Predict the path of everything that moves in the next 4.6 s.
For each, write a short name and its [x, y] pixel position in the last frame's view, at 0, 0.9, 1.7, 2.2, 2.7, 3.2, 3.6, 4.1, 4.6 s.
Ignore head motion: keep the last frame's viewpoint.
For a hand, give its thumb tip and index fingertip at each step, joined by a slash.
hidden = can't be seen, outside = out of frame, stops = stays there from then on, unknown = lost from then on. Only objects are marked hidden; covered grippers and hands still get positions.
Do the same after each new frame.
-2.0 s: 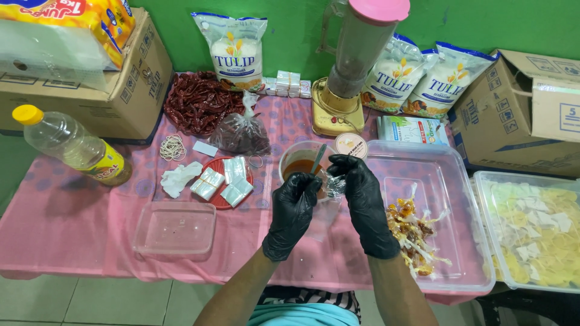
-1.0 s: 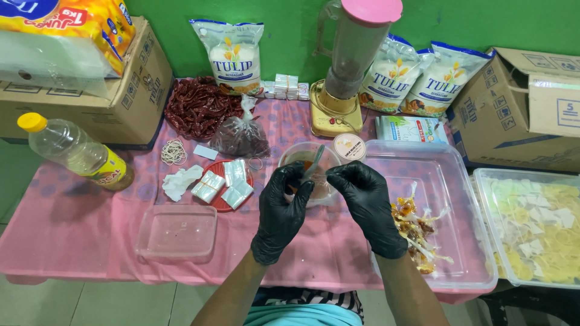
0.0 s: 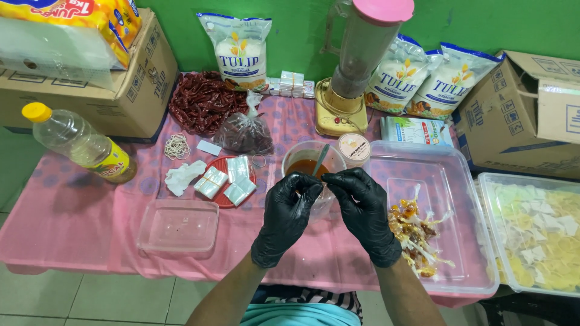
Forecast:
small clear plastic bag: [323, 197] [316, 189] [315, 197] [317, 183] [310, 177] [312, 168] [313, 185] [324, 186] [317, 192]
left hand: [321, 182]/[319, 183] [317, 184]/[310, 188] [315, 184]/[309, 193] [304, 185]/[294, 164] [307, 187]/[303, 175] [308, 184]/[308, 185] [303, 184]/[298, 179] [317, 191]/[304, 178] [315, 197]/[307, 179]
right hand: [331, 183]/[328, 174] [337, 174]/[322, 177] [321, 188]/[316, 188] [330, 174]/[329, 175] [323, 180]/[320, 173] [325, 180]/[323, 173] [324, 179]/[318, 177] [339, 176]/[336, 168] [333, 185]/[329, 176]

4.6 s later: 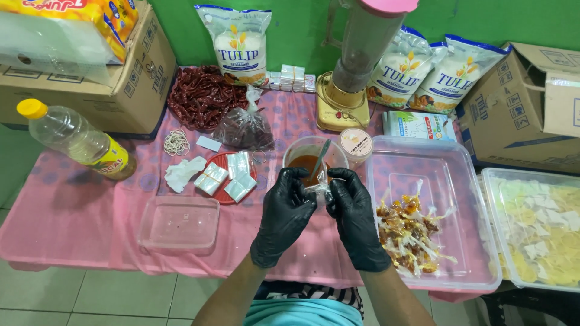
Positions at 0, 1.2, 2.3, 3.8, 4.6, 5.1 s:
small clear plastic bag: [318, 188] [306, 176] [313, 190] [312, 187] [310, 168] [313, 175]
left hand: [316, 194]/[308, 175] [309, 180]/[303, 179] [310, 190]/[303, 187] [308, 177]/[300, 171] [324, 176]/[317, 160] [331, 179]/[326, 163]
right hand: [334, 181]/[330, 172] [315, 195]/[314, 180] [318, 199]/[320, 187] [313, 215]/[317, 201] [338, 171]/[333, 157] [324, 177]/[320, 165]

